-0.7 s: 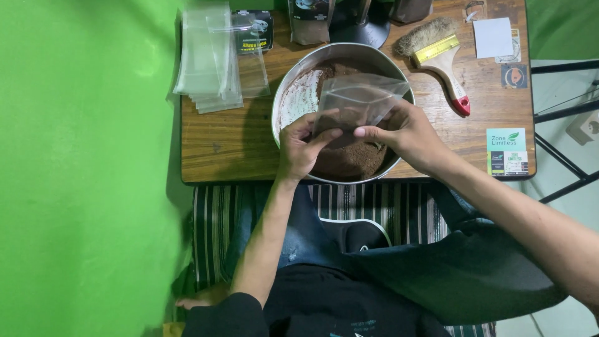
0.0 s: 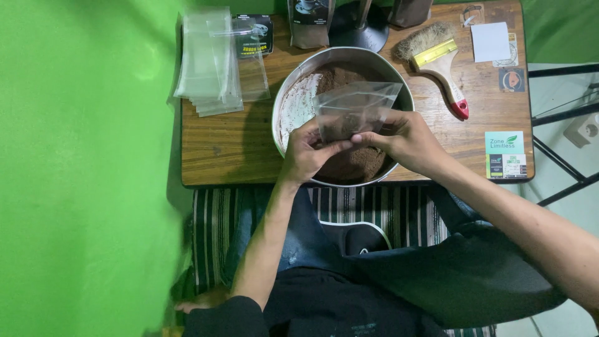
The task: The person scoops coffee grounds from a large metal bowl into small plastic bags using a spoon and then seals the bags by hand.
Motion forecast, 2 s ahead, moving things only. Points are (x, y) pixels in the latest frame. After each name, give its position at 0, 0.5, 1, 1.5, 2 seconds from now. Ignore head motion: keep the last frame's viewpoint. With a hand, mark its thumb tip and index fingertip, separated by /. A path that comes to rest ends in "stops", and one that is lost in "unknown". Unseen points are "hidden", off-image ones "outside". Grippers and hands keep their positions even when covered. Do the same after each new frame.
clear zip bag with coffee grounds: (353, 114) (348, 111) (350, 115) (349, 111) (336, 111)
left hand: (356, 147)/(350, 122) (344, 138)/(345, 122) (338, 135)/(343, 123) (369, 162)/(316, 90) (349, 152)/(305, 90)
right hand: (349, 140)/(349, 128) (351, 144)/(349, 121) (350, 138)/(349, 126) (349, 129)/(345, 118) (352, 155)/(346, 121)

